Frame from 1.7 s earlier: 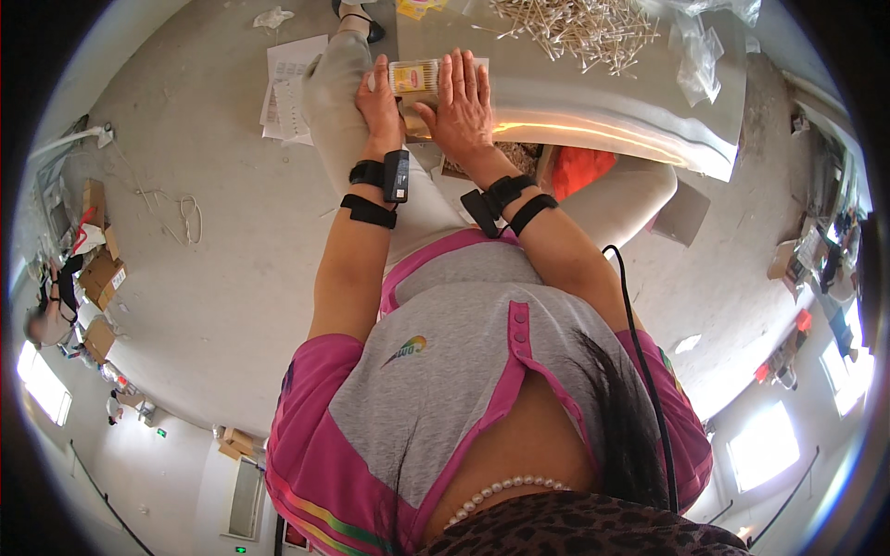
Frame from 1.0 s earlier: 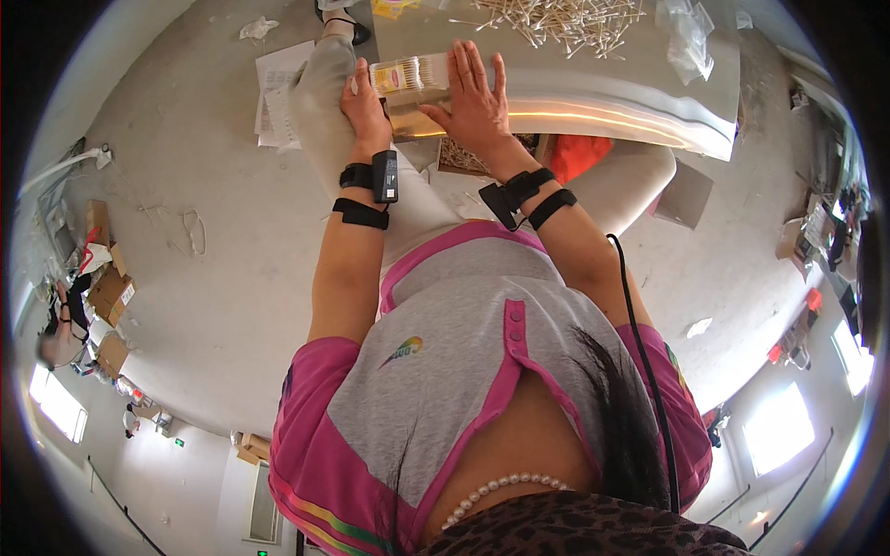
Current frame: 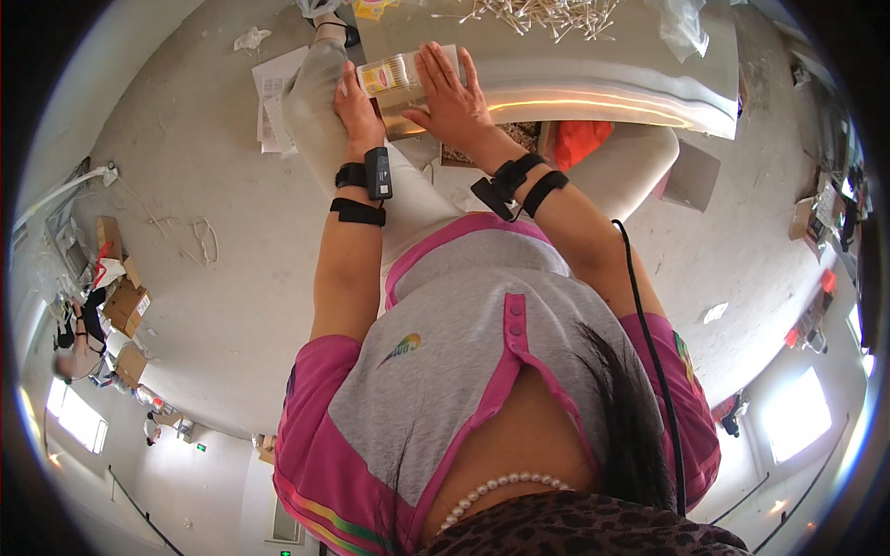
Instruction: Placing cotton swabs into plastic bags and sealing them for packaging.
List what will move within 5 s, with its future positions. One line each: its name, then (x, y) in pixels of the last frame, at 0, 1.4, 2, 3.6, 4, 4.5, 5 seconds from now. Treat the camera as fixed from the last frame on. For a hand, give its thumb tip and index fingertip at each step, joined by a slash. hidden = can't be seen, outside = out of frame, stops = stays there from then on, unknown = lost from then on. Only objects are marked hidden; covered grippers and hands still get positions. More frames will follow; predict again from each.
clear plastic bag of cotton swabs with yellow label: (381, 76) (377, 76) (372, 70) (378, 60) (379, 57) (367, 63) (378, 65)
left hand: (346, 65)/(360, 68) (339, 63)/(356, 62) (383, 75)/(372, 72) (385, 67)/(363, 68) (386, 66)/(365, 64) (370, 67)/(360, 69) (374, 66)/(371, 63)
right hand: (406, 112)/(421, 57) (388, 109)/(407, 51) (402, 95)/(416, 47) (392, 100)/(407, 48) (395, 99)/(408, 48) unknown

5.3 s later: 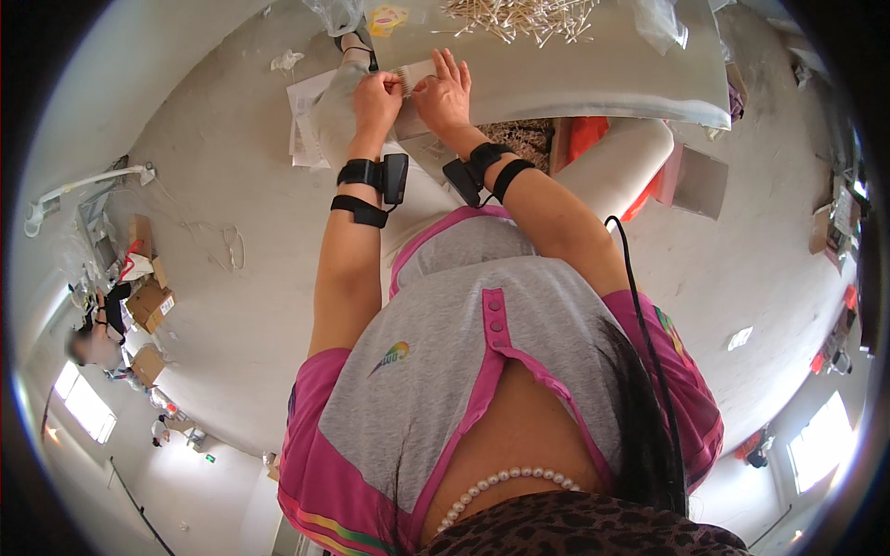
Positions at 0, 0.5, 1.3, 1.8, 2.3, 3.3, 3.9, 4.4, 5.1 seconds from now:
left hand: (397, 83)/(396, 81) (409, 84)/(402, 80) (402, 77)/(388, 79) (402, 83)/(382, 87) stops

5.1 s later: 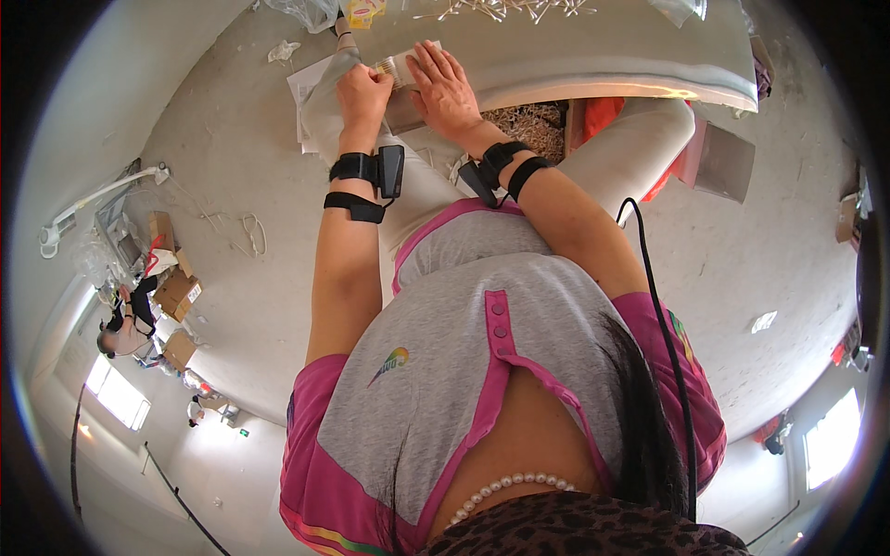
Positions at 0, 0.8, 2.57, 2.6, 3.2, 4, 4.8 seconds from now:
clear plastic bag of cotton swabs with yellow label: (382, 71) (381, 70) hidden hidden (377, 73) (365, 86) (366, 85)
left hand: (385, 74)/(377, 79) (382, 74)/(372, 80) (383, 75)/(373, 77) (383, 75)/(373, 76) (380, 79)/(373, 81) (399, 76)/(381, 71) (407, 77)/(389, 73)
right hand: (414, 91)/(410, 56) (412, 92)/(407, 57) (384, 107)/(376, 67) (385, 106)/(376, 67) (390, 80)/(371, 63) (400, 67)/(374, 68) (402, 61)/(372, 66)

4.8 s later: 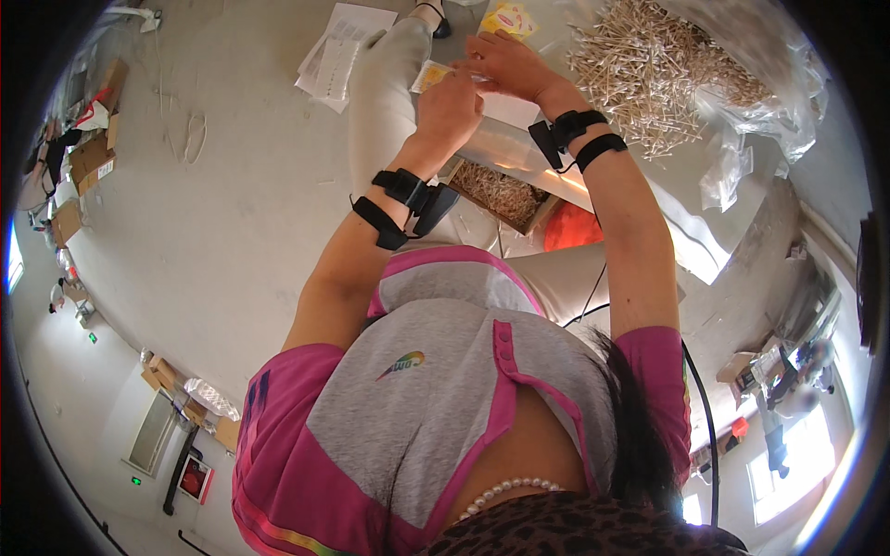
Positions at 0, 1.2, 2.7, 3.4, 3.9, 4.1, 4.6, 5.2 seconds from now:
clear plastic bag of cotton swabs with yellow label: (434, 76) (449, 76) (457, 78) (454, 78) stops
left hand: (477, 98)/(463, 81) (435, 52)/(433, 55) (440, 56)/(457, 64) (439, 57)/(455, 63) (440, 59)/(458, 63) (436, 60)/(455, 64) (436, 61)/(456, 62) (431, 63)/(439, 46)
right hand: (481, 80)/(455, 64) (474, 83)/(481, 83) (481, 97)/(484, 100) (479, 78)/(491, 78) (481, 81)/(492, 82) (482, 79)/(493, 77) stops

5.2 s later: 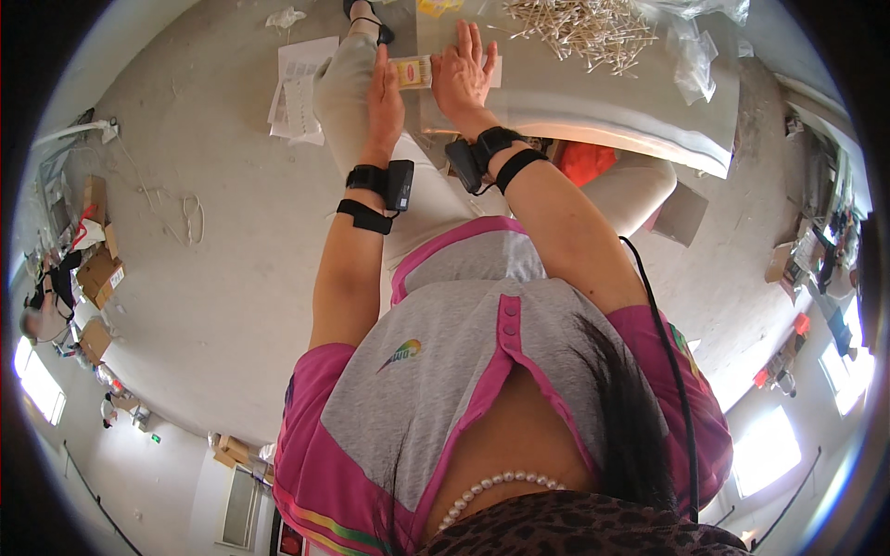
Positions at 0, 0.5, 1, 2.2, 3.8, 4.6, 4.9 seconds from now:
right hand: (435, 58)/(447, 51) (433, 75)/(447, 65) (434, 74)/(446, 75) (434, 84)/(442, 72) (428, 64)/(443, 50) (428, 59)/(442, 47) (428, 67)/(444, 34)

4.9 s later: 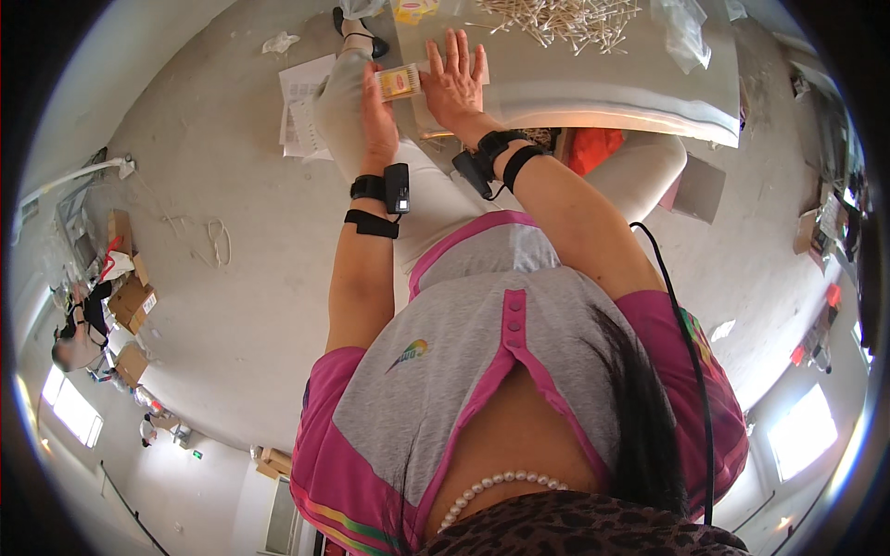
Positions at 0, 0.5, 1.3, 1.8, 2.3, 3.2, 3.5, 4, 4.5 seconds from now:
left hand: (367, 80)/(373, 61) (351, 79)/(366, 67) (374, 75)/(384, 65) (355, 93)/(384, 68) (348, 99)/(389, 69) (430, 97)/(414, 61) (436, 101)/(409, 65) (412, 84)/(376, 58) (378, 65)/(392, 66)
right hand: (420, 74)/(430, 39) (432, 76)/(440, 58) (431, 75)/(430, 62) (442, 78)/(434, 64) (443, 79)/(440, 65) (423, 75)/(445, 53) (425, 78)/(443, 57) (428, 75)/(439, 54) (404, 111)/(419, 57)

